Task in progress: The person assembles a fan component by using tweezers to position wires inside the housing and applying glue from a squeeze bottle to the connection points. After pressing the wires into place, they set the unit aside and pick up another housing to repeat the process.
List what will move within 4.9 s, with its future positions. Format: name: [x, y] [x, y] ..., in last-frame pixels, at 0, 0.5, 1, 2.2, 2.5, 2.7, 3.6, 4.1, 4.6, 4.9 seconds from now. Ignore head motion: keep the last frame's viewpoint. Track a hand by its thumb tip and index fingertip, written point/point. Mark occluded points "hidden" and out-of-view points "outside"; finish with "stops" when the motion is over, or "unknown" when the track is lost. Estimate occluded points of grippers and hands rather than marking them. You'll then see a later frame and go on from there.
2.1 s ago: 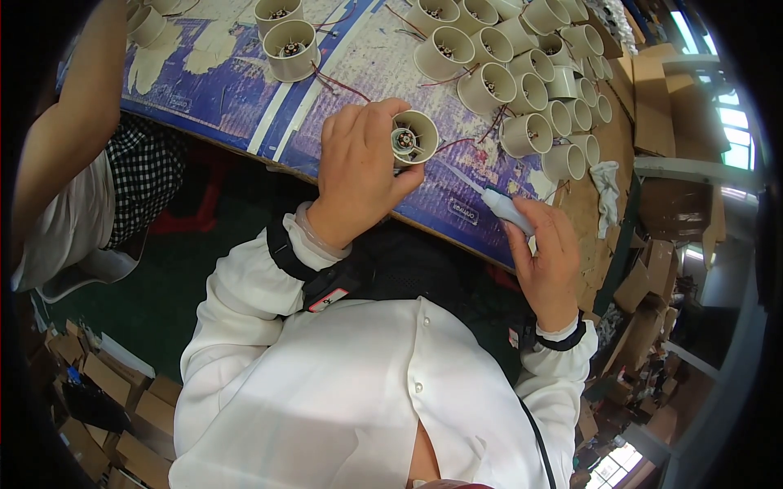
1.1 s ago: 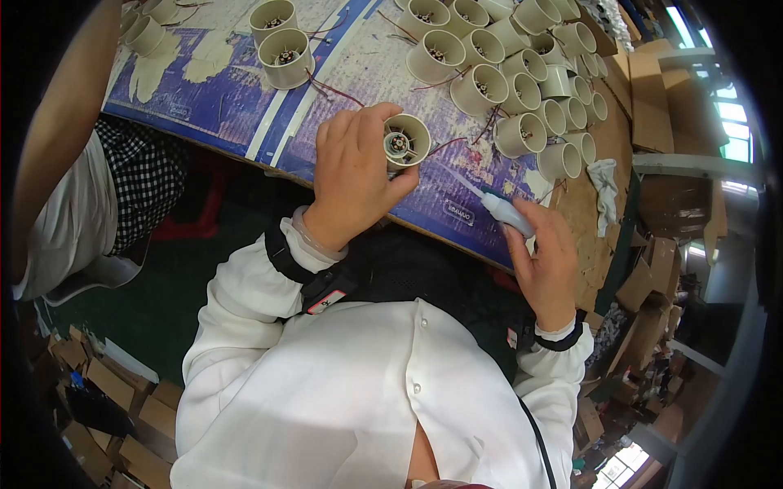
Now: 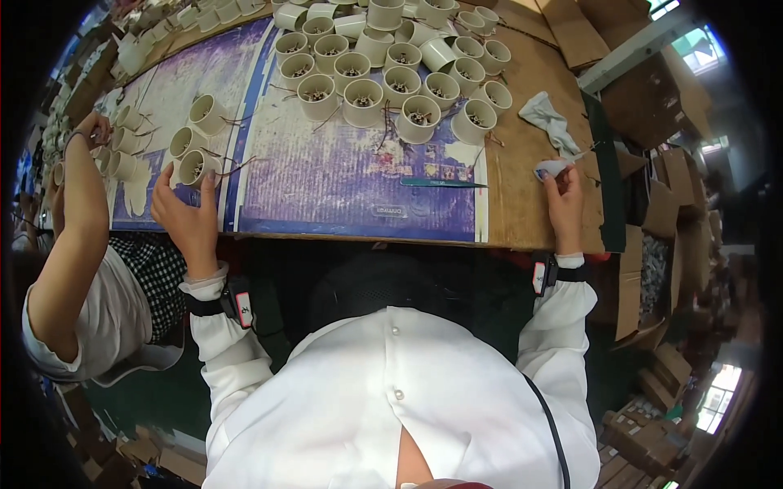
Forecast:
cream cylindrical fan housing with wires: [363, 103] [363, 101] [317, 166] [315, 173] [317, 173] [318, 172] [320, 174] [322, 172] [330, 171] [332, 170]
dark teal tweezers: [440, 183] [440, 183] [440, 183] [440, 183] [440, 183] [440, 183] [440, 183] [439, 180] [437, 177] [400, 130]
left hand: [207, 174]/[175, 163] [362, 116]/[362, 91] [314, 182]/[310, 162] [331, 191]/[318, 143] [331, 191]/[318, 143] [334, 187]/[320, 142] [333, 185]/[321, 144] [341, 181]/[322, 146] [347, 183]/[329, 147] [347, 184]/[330, 146]
right hand: [542, 175]/[551, 160] [573, 182]/[592, 165] [383, 162]/[375, 149] [355, 186]/[351, 179] [361, 190]/[348, 181] [366, 195]/[349, 186] [363, 191]/[345, 180] [421, 189]/[405, 175] [464, 186]/[450, 173] [398, 148]/[391, 126]

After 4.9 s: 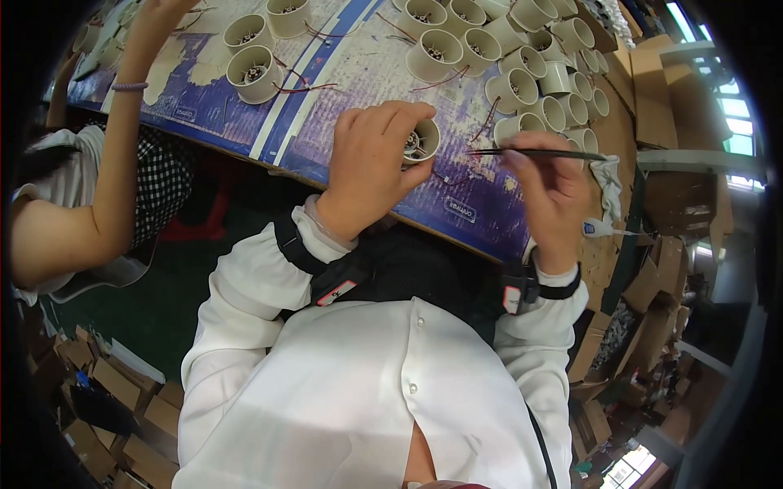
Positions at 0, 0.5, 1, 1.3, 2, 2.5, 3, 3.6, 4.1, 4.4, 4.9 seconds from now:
dark teal tweezers: [538, 153] [475, 125] [482, 131] [472, 133] [480, 128] [474, 130] [479, 131] [478, 132] stops
right hand: [508, 157]/[514, 134] [449, 139]/[450, 130] [447, 142]/[448, 131] stops

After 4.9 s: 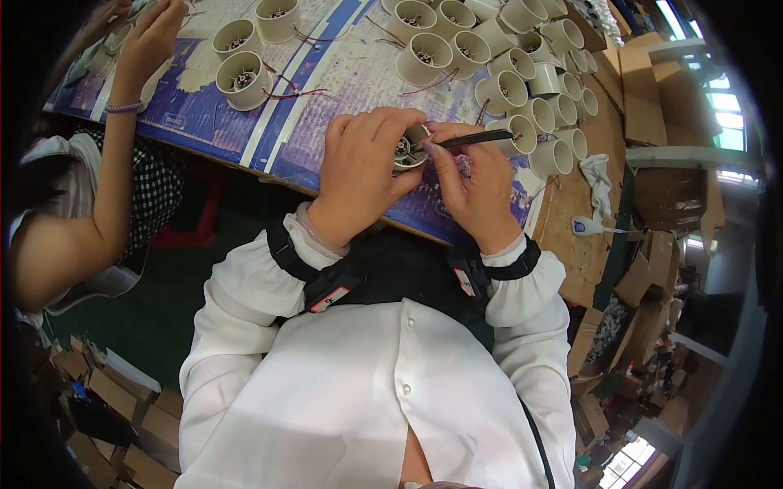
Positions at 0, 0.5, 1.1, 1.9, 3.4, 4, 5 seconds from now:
cream cylindrical fan housing with wires: [410, 147] [411, 147] [411, 146] [359, 123] [380, 130] [384, 131] [398, 135]
small white glue squeeze bottle: [587, 226] [587, 226] [587, 226] [583, 221] [478, 212] [473, 206] [486, 195]
dark teal tweezers: [465, 139] [462, 142] [516, 141] [502, 192] stops
left hand: [414, 164]/[420, 120] [412, 164]/[420, 118] [416, 164]/[424, 119] [375, 137]/[369, 91] [394, 149]/[394, 99] [394, 153]/[395, 102] [400, 154]/[402, 105]
right hand: [432, 146]/[436, 135] [431, 149]/[433, 137] [470, 149]/[474, 133] [582, 225]/[600, 226] [470, 223]/[474, 195] [473, 220]/[476, 193] [493, 212]/[506, 176]

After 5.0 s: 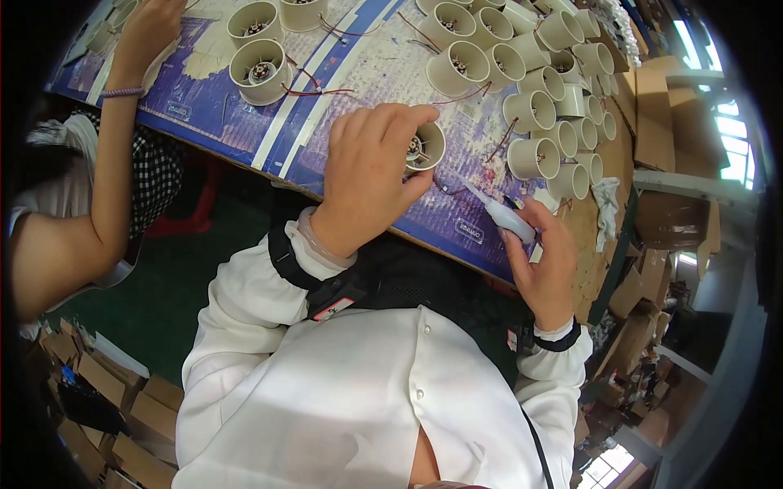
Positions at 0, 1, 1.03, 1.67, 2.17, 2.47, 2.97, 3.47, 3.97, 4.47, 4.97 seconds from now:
cream cylindrical fan housing with wires: [422, 147] [422, 149] [422, 149] [422, 151] [423, 151] [423, 151] [423, 152] [413, 144] [289, 74] [307, 45] [307, 45]
cream cylindrical fan housing with wires: [458, 68] [458, 68] [458, 68] [458, 68] [458, 68] [458, 68] [458, 68] [458, 68] [458, 68] [458, 68] [439, 112]
small white glue squeeze bottle: [508, 219] [514, 222] [514, 222] [518, 224] [519, 226] [519, 225] [521, 234] [578, 246] [578, 235] [581, 237] [593, 251]
right hand: [508, 231]/[527, 199] [512, 237]/[535, 202] [512, 237]/[535, 202] [519, 238]/[541, 201] [522, 239]/[543, 201] [522, 240]/[542, 201] [522, 247]/[545, 210] [567, 252]/[577, 229] [569, 237]/[582, 229] [570, 237]/[583, 232] [594, 273]/[616, 269]

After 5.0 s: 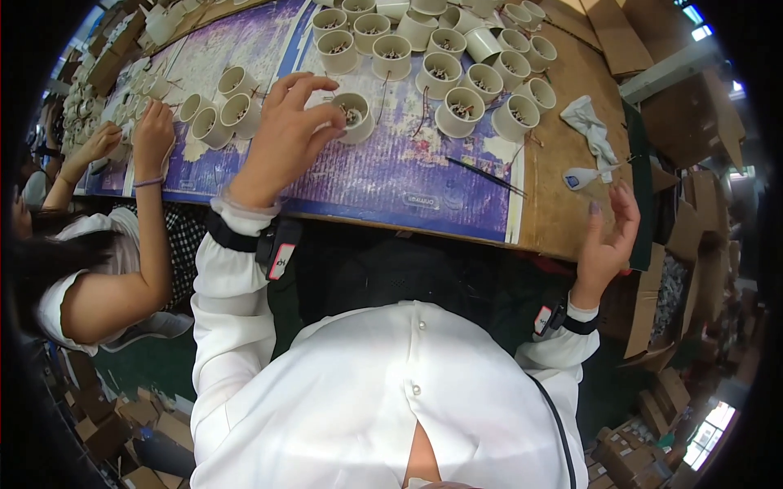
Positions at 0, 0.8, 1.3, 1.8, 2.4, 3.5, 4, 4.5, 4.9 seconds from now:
cream cylindrical fan housing with wires: [351, 117] [335, 172] [336, 177] [341, 177] [350, 178] [354, 170] [313, 158] [345, 164] [342, 162]
left hand: [334, 133]/[331, 120] [354, 196]/[340, 134] [354, 197]/[348, 149] [355, 195]/[355, 149] [363, 194]/[362, 150] [370, 191]/[359, 147] [327, 161]/[325, 132] [358, 172]/[346, 134] [363, 167]/[346, 134]
right hand: [596, 202]/[620, 187] [406, 182]/[399, 158] [373, 191]/[371, 174] [385, 196]/[375, 185] [384, 186]/[382, 179] [388, 184]/[384, 178] [342, 175]/[346, 171] [377, 196]/[378, 187] [387, 195]/[380, 182]

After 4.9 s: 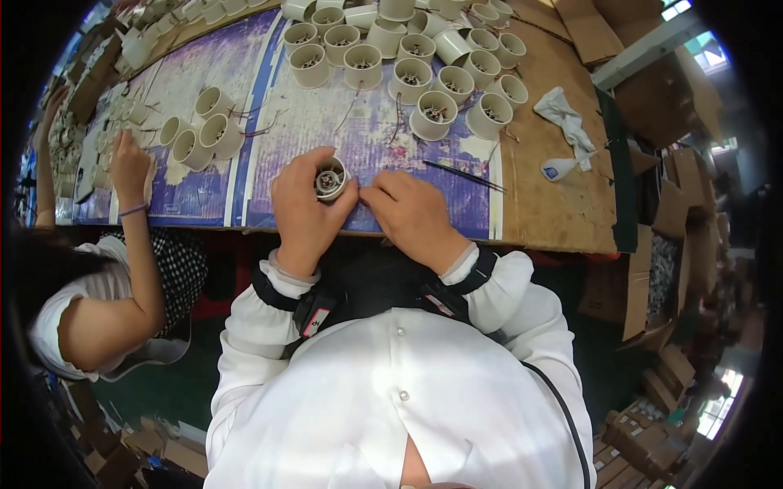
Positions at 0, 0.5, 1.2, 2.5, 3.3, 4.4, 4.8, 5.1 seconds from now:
cream cylindrical fan housing with wires: [329, 180] [350, 181] [361, 175] stops
dark teal tweezers: [464, 175] [473, 176] [484, 166] [389, 133] [395, 141] [396, 143] [403, 140] [410, 134]
left hand: [350, 183]/[330, 152] [367, 189]/[350, 155] [377, 187]/[359, 153] [372, 195]/[351, 150] stops
right hand: [375, 209]/[368, 196] [500, 188]/[497, 173] [460, 176]/[455, 166] [369, 160]/[370, 142] [371, 162]/[374, 145] [370, 167]/[373, 149] [373, 162]/[378, 144] [384, 155]/[389, 133]

